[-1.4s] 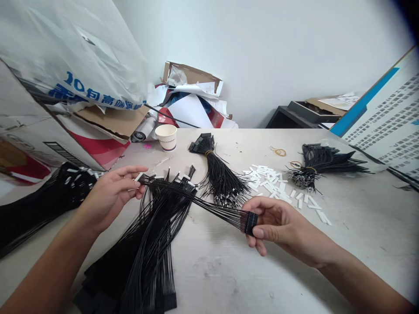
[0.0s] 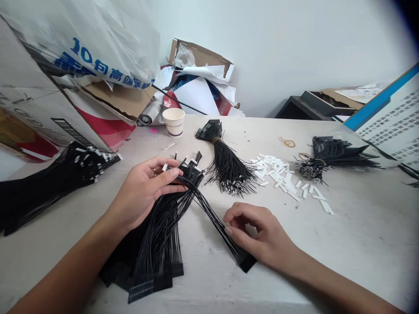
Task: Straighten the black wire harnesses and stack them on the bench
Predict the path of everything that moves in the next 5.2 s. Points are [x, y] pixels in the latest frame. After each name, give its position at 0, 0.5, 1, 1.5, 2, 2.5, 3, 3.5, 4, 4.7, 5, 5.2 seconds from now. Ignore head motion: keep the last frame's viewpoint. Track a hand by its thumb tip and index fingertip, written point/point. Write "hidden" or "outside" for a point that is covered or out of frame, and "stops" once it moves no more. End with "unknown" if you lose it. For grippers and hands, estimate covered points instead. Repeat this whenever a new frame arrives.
black wire harness with white and black connectors: [208, 209] [217, 223] [225, 229] [225, 235] [232, 235] [244, 250] [261, 257] [266, 258] [248, 254] [227, 210] [222, 209] [222, 206]
left hand: [184, 168]/[181, 166] [195, 177]/[190, 178] [188, 178]/[176, 201] [188, 186]/[186, 206] [188, 190]/[193, 185] [199, 194]/[203, 191] [209, 205]/[210, 201] [213, 214]/[209, 214] [210, 201]/[196, 204] [181, 172]/[176, 176] [196, 186]/[185, 181] [192, 183]/[185, 180]
right hand: [226, 225]/[227, 228] [226, 224]/[226, 231] [232, 219]/[231, 226] [229, 220]/[229, 230] [230, 224]/[226, 232] [227, 223]/[219, 223] [220, 219]/[225, 223] [225, 218]/[232, 220] [225, 215]/[227, 217] [233, 215]/[239, 219] [234, 215]/[240, 219] [237, 207]/[240, 215]

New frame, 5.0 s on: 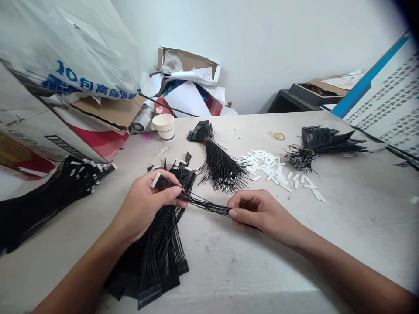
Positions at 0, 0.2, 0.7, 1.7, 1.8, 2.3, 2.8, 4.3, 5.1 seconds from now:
black wire harness with white and black connectors: [213, 208] [213, 204] [214, 210] [188, 177] [189, 175] [190, 178] [195, 180] [206, 174] [199, 176]
left hand: [186, 188]/[176, 185] [182, 185]/[176, 184] [177, 185]/[172, 174] [139, 158]/[134, 161] [140, 157]/[135, 161] [141, 158]/[138, 161] [145, 165]/[141, 168] [146, 177]/[142, 161] [138, 167]/[136, 156]
right hand: [225, 213]/[232, 216] [227, 204]/[232, 212] [227, 207]/[228, 216] [238, 191]/[234, 195] [240, 188]/[239, 199] [243, 188]/[243, 192] [248, 185]/[250, 190] [256, 176]/[260, 182] [256, 184]/[256, 190]

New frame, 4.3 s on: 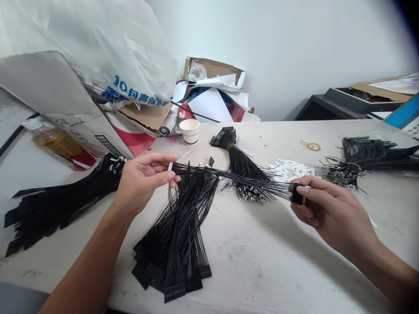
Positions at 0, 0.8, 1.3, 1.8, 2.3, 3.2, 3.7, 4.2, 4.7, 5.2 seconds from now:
black wire harness with white and black connectors: [234, 177] [227, 179] [226, 199] [226, 207] [228, 209] [231, 223] [234, 223] [241, 224] [255, 232] [259, 231]
left hand: [177, 175]/[175, 160] [169, 165]/[168, 155] [177, 165]/[176, 159] [185, 176]/[185, 170] [187, 177]/[187, 173] [196, 183]/[196, 180] [195, 183]/[196, 182] [198, 190]/[199, 190] [215, 207]/[216, 201] [220, 210]/[219, 202]
right hand: [290, 185]/[293, 192] [291, 194]/[289, 200] [270, 223]/[284, 237] [261, 221]/[259, 228] [260, 228]/[258, 233] [244, 235]/[240, 237] [249, 229]/[249, 236] [243, 227]/[237, 232] [247, 230]/[238, 234] [249, 231]/[241, 226]

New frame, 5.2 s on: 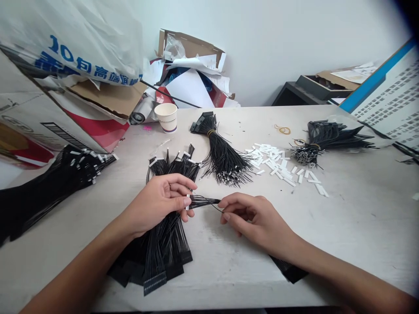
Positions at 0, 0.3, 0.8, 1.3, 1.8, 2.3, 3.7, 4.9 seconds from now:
black wire harness with white and black connectors: [236, 215] [233, 209] [228, 203] [225, 201] [216, 197] [211, 190] [209, 184] [210, 183]
left hand: [198, 200]/[197, 191] [188, 190]/[187, 183] [180, 185]/[181, 180] [181, 187]/[180, 179] [170, 175]/[167, 177] [160, 168]/[155, 168] [151, 160]/[146, 160] [152, 167]/[150, 154]
right hand: [226, 216]/[220, 212] [229, 206]/[225, 207] [234, 207]/[233, 213] [234, 206]/[224, 208] [236, 201]/[226, 199] [245, 204]/[252, 202] [246, 206]/[262, 200] [266, 202]/[274, 202]

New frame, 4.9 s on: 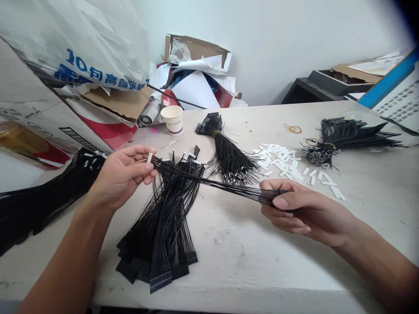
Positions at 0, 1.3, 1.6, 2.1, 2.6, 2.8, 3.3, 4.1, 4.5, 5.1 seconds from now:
black wire harness with white and black connectors: [215, 184] [228, 190] [224, 179] [212, 178] [212, 177] [214, 181] [219, 184] [214, 187] [214, 185] [215, 194]
left hand: [158, 167]/[156, 155] [169, 177]/[161, 169] [163, 170]/[153, 171] [154, 171]/[164, 171] [177, 182]/[174, 177] [178, 184]/[180, 181] [178, 182]/[179, 192] [182, 187]/[177, 202] [179, 188]/[173, 194] [188, 205]/[179, 207]
right hand: [272, 204]/[282, 204] [291, 208]/[308, 208] [282, 193]/[280, 182] [266, 195]/[278, 190] [264, 188]/[268, 181] [267, 181]/[270, 177] [275, 177]/[278, 174] [275, 175]/[270, 166] [272, 176]/[268, 163] [264, 192]/[265, 168]

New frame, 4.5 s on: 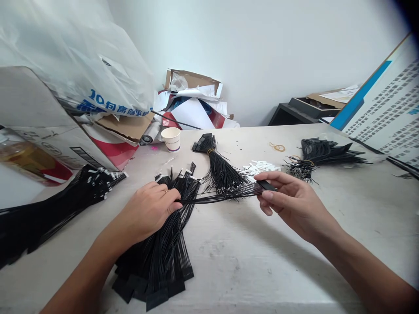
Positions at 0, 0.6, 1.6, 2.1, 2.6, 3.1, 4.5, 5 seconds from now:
black wire harness with white and black connectors: [209, 199] [210, 207] [246, 195] [250, 205] [261, 201] [268, 200] [268, 203] [262, 204]
left hand: [178, 202]/[173, 209] [186, 219]/[178, 221] [244, 238]/[240, 251] [247, 241]/[236, 263] [255, 254]/[240, 265] [248, 257]/[236, 269] [244, 259]/[228, 273] [237, 259]/[223, 267]
right hand: [258, 190]/[256, 179] [253, 205]/[252, 183] [231, 217]/[233, 218] [231, 212]/[202, 215] [258, 175]/[239, 192] [281, 153]/[259, 172] [288, 159]/[267, 176] [281, 161]/[265, 182]

